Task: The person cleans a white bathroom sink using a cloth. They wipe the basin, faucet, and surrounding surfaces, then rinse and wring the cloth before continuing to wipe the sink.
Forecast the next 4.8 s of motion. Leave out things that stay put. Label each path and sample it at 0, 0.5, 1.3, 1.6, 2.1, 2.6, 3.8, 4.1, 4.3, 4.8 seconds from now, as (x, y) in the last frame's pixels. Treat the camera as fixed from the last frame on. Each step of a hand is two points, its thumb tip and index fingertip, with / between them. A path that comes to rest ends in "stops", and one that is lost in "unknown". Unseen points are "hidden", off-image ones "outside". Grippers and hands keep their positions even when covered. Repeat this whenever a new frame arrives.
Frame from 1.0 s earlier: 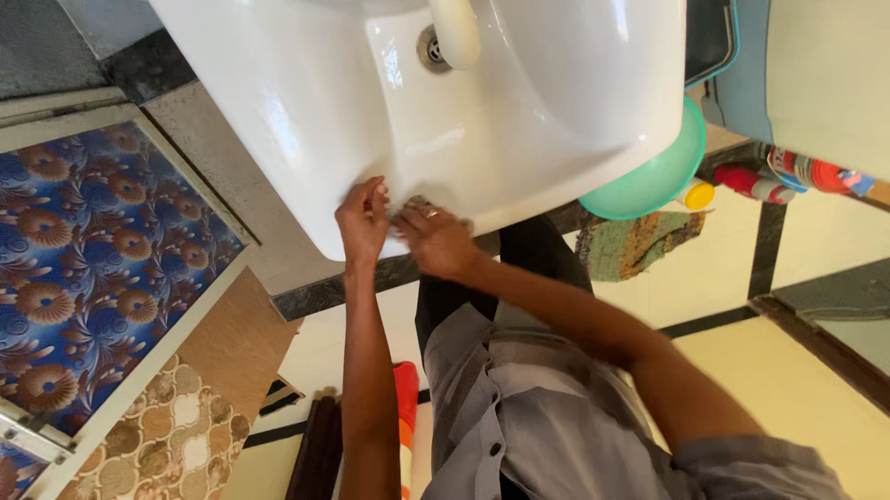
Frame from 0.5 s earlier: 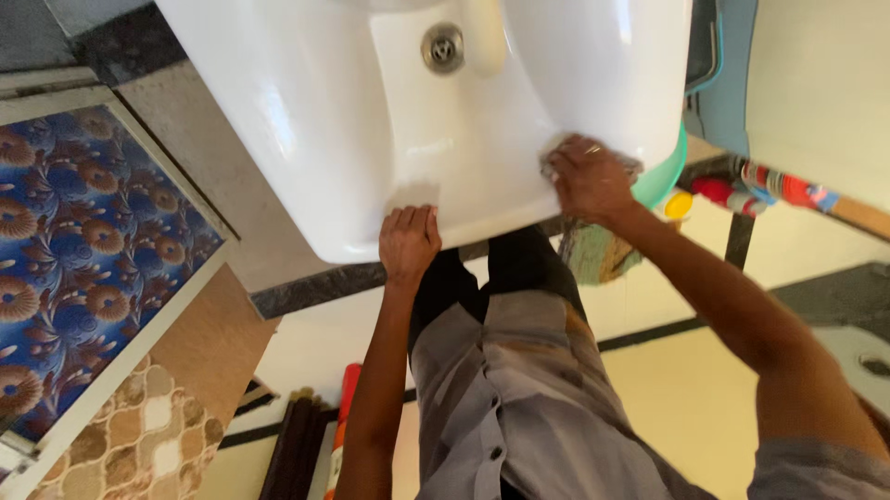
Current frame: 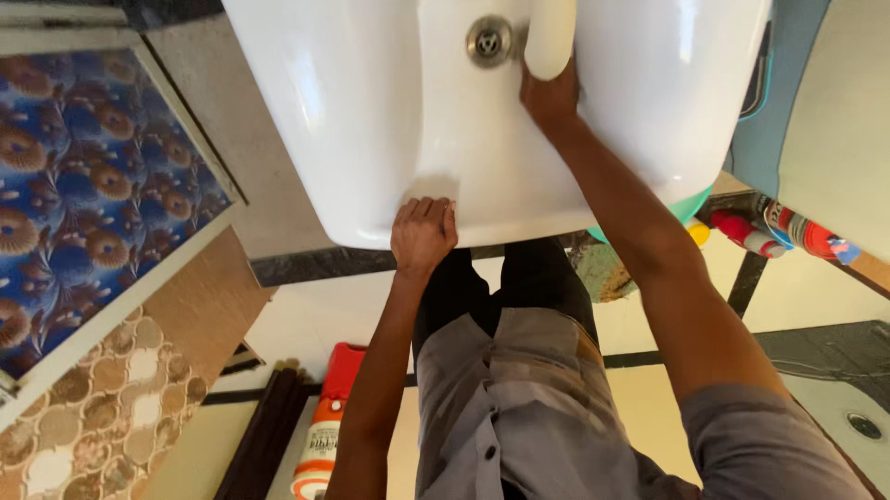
small grey cleaning cloth: (573, 86) (504, 171) (375, 208) (316, 50) (328, 123) (331, 113) (338, 2) (388, 44) (367, 86) (398, 89)
left hand: (451, 209)/(447, 209) (442, 205)/(439, 204) (322, 196)/(313, 169) (313, 190)/(315, 164) (295, 171)/(296, 138) (246, 112)/(250, 74) (273, 42)/outside (271, 38)/outside (272, 36)/outside (278, 40)/outside
right hand: (515, 87)/(510, 73) (501, 179)/(487, 176) (353, 227)/(339, 214) (319, 99)/(314, 42) (325, 172)/(304, 136) (327, 158)/(308, 119) (330, 48)/outside (378, 81)/(387, 46) (360, 105)/(361, 71) (378, 122)/(384, 92)

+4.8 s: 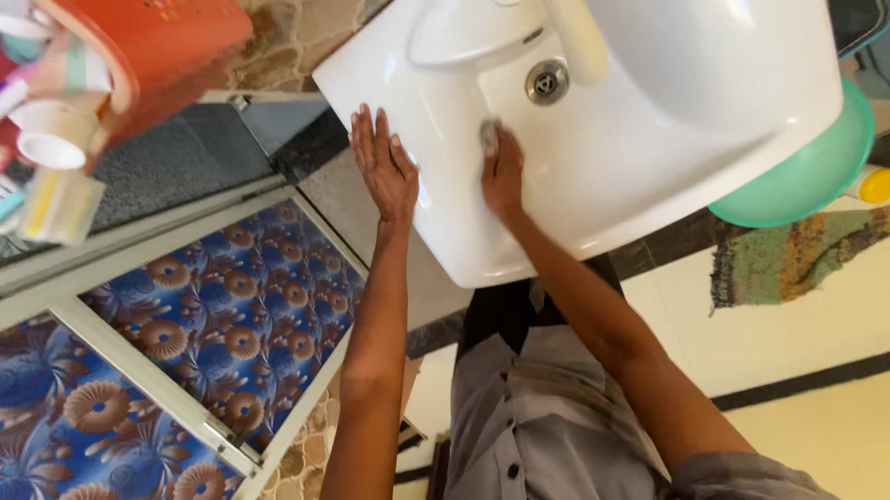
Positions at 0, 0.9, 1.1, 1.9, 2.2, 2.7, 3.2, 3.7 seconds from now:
small grey cleaning cloth: (489, 135) (487, 208) (501, 161) (388, 73) (419, 11) (384, 96) outside (431, 91)
left hand: (393, 127)/(381, 101) (387, 120)/(375, 93) (389, 120)/(376, 93) (376, 141)/(351, 123) (379, 136)/(358, 119) (396, 145)/(382, 130) (396, 127)/(385, 109) (393, 130)/(386, 111)
right hand: (478, 167)/(478, 141) (481, 228)/(498, 202) (487, 171)/(504, 149) (354, 101)/(343, 76) (405, 60)/(398, 43) (380, 129)/(362, 120) (446, 12)/outside (426, 120)/(414, 111)

